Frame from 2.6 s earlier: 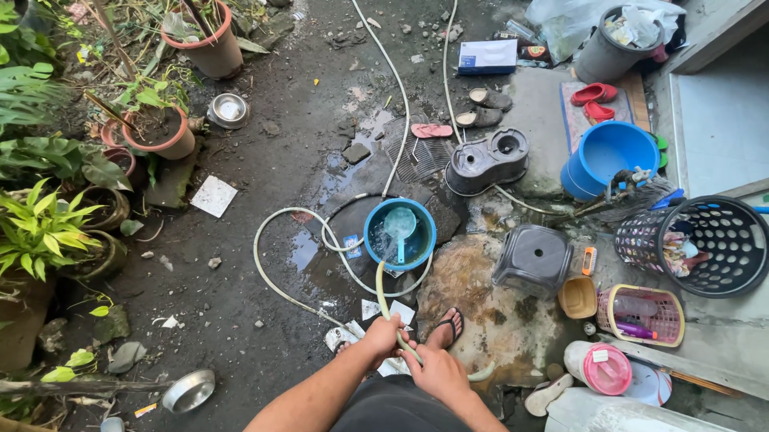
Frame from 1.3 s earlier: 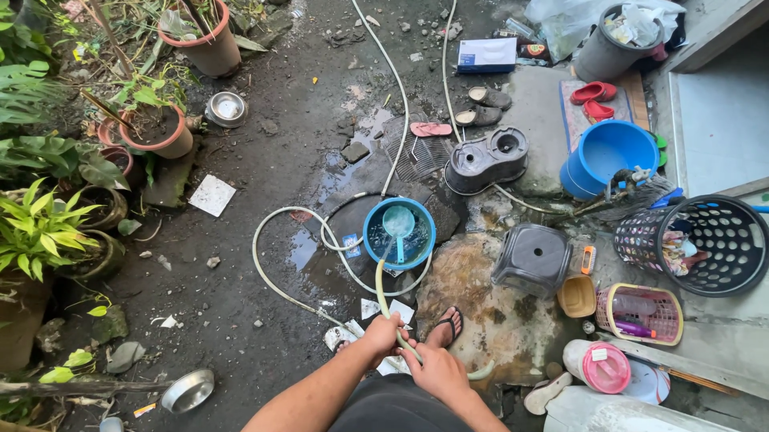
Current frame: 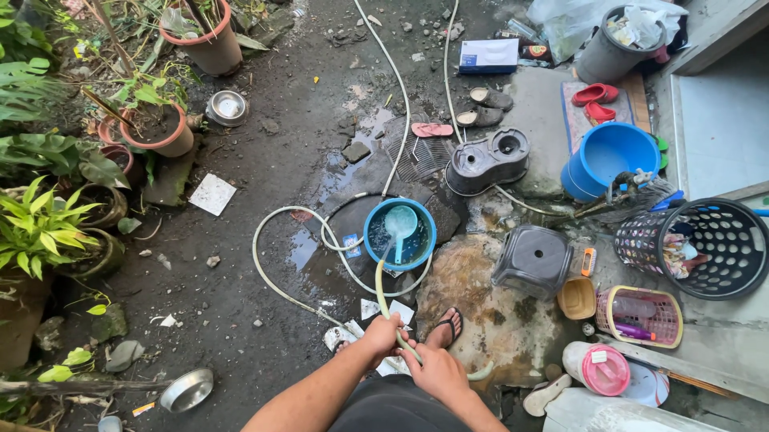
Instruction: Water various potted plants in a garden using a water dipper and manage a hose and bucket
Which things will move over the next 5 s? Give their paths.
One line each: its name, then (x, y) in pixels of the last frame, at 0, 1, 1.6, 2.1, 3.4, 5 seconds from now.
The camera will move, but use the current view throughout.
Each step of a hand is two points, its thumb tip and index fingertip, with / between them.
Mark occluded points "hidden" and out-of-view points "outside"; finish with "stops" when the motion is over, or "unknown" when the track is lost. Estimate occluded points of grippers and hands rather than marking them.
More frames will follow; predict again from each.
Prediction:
pale green garden hose: (382, 300) (380, 301) (381, 301) (381, 301) (397, 283) (481, 254)
left hand: (396, 314)/(402, 324) (396, 313)/(402, 324) (395, 314)/(401, 324) (397, 313)/(403, 324) (422, 263)/(427, 271) (493, 217)/(475, 215)
right hand: (402, 353)/(409, 347) (402, 354)/(410, 352) (401, 353)/(409, 346) (403, 354)/(410, 348) (441, 277)/(452, 282) (621, 186)/(643, 180)

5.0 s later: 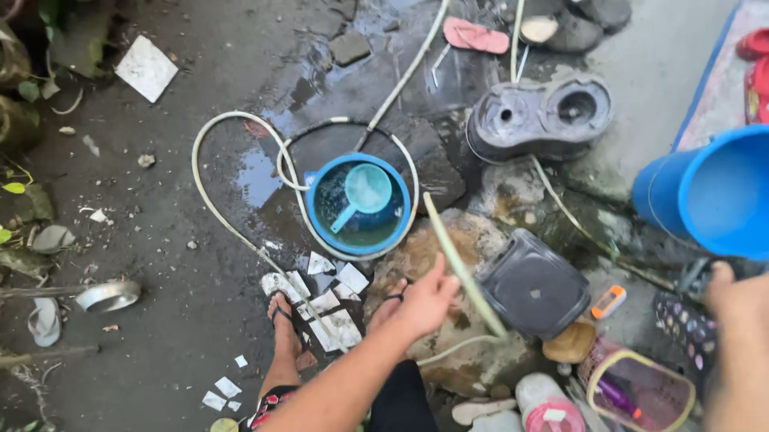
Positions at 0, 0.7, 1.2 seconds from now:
pale green garden hose: (458, 266) (246, 247) (246, 247)
left hand: (456, 278)/(439, 251) (280, 323)/(293, 319) (252, 338)/(265, 333)
right hand: (717, 264)/(764, 270) (379, 268)/(376, 270) (365, 250)/(368, 241)

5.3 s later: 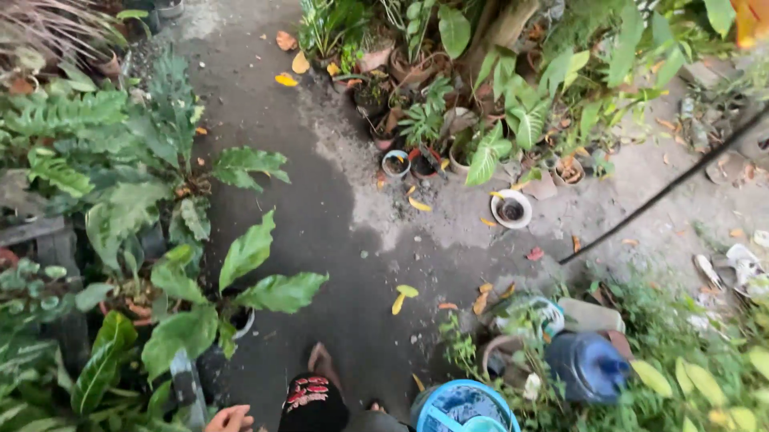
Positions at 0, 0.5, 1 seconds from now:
left hand: (242, 405)/(247, 409) (217, 260)/(225, 263) (230, 129)/(239, 134)

